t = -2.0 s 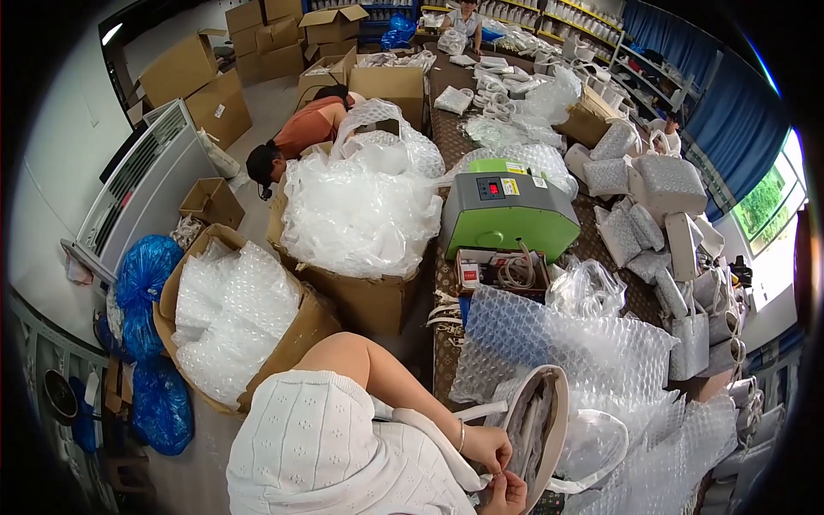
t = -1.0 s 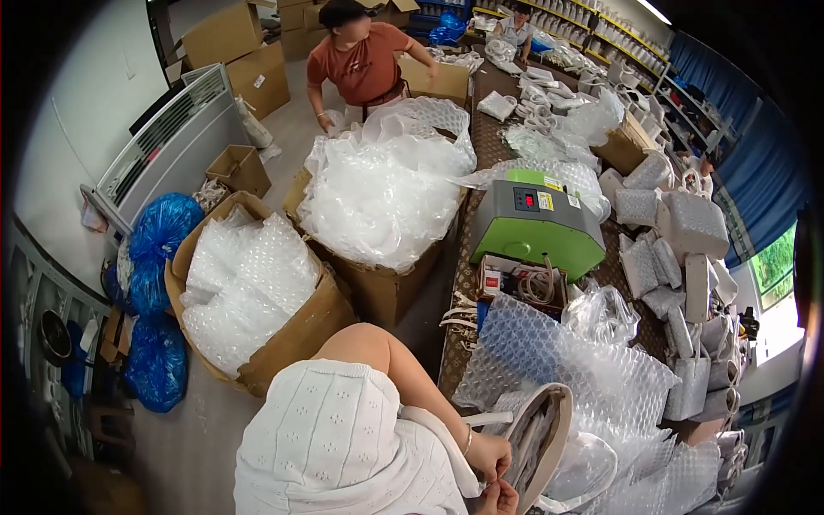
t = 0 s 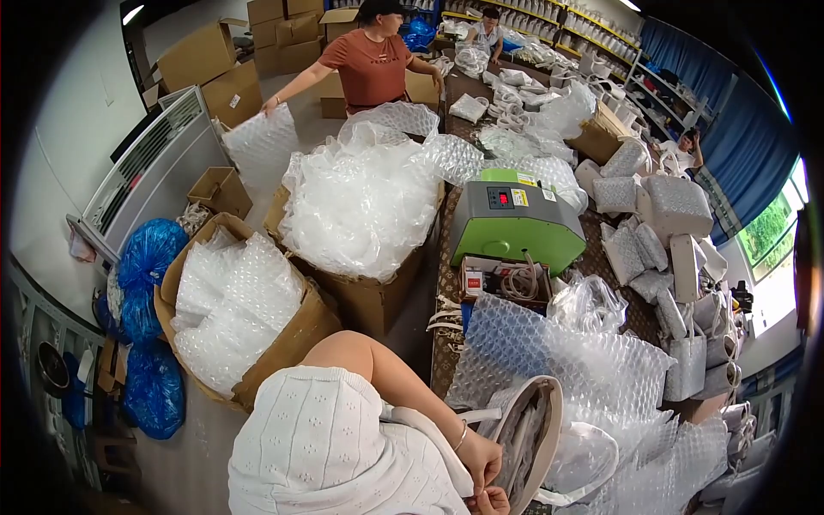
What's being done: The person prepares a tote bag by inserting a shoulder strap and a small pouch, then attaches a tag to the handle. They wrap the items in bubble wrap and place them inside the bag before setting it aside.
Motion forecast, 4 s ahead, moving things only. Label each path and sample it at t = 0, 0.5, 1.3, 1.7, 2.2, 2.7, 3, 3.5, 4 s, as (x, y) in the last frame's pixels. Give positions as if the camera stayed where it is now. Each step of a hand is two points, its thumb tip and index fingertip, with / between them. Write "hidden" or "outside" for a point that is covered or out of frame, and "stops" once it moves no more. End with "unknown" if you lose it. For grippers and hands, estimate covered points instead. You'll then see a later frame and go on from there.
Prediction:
white tote bag with wrapped handles: (523, 440) (528, 438) (538, 457) (537, 457) (530, 454) (530, 449) (514, 457) (522, 457) (525, 442)
left hand: (477, 493)/(476, 487) (482, 484)/(481, 481) (489, 490)/(490, 483) (494, 500)/(499, 493) (525, 439)/(524, 432) (522, 452)/(533, 455) (501, 444)/(511, 456) (533, 439)/(528, 436) (521, 460)/(517, 458)
right hand: (481, 490)/(481, 489) (489, 485)/(490, 481) (491, 499)/(498, 491) (481, 500)/(495, 497) (441, 484)/(453, 454) (565, 482)/(565, 481) (537, 468)/(538, 469) (532, 454)/(539, 456) (594, 474)/(590, 480)

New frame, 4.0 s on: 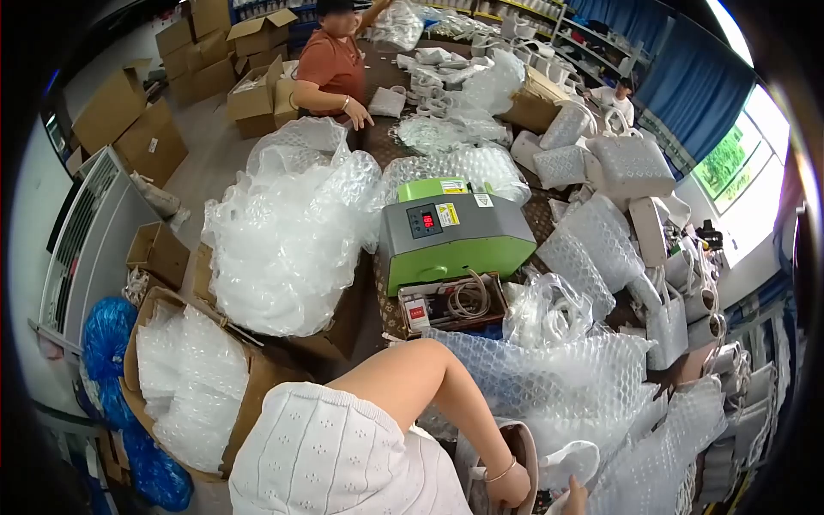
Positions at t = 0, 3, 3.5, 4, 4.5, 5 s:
white tote bag with wrapped handles: (505, 470) (511, 481) (503, 490) (497, 485) (519, 486) (522, 487)
left hand: (498, 503)/(495, 499) (669, 353)/(670, 351) (569, 444)/(576, 449) (499, 456)/(500, 453) (511, 457)/(513, 454) (540, 456)/(543, 451)
right hand: (584, 478)/(582, 481) (490, 484)/(488, 484) (483, 487)/(478, 485) (468, 474)/(463, 471) (499, 489)/(485, 505) (498, 511)/(524, 512)

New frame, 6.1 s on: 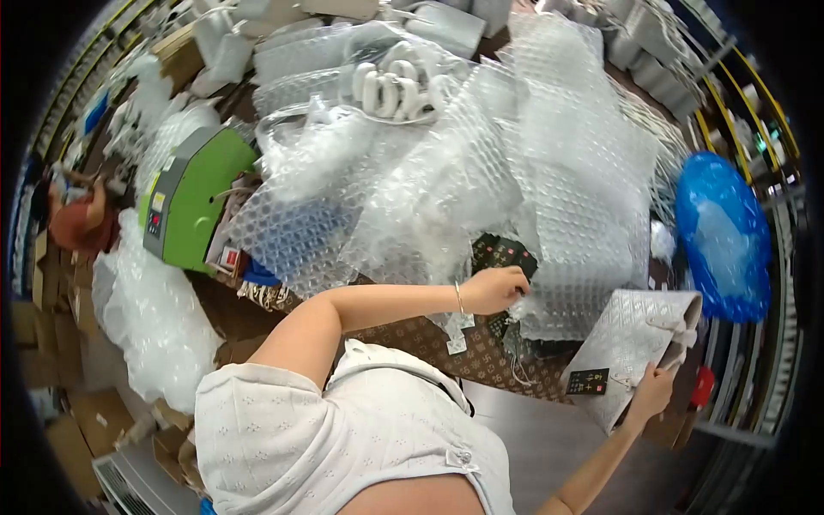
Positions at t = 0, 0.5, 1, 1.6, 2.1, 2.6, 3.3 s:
white tote bag with wrapped handles: (631, 354) (617, 332) hidden hidden hidden hidden hidden
white patterned tote bag: (447, 26) (447, 26) (415, 18) (452, 30) outside (362, 80) (316, 356)
left hand: (514, 290)/(522, 287) (363, 177)/(366, 166) (361, 187)/(360, 169) (368, 190)/(365, 174) (369, 185)/(368, 172) unknown
right hand: (650, 363)/(650, 379) (641, 269)/(657, 270) (439, 31)/(437, 28) (448, 20)/(447, 15) outside unknown

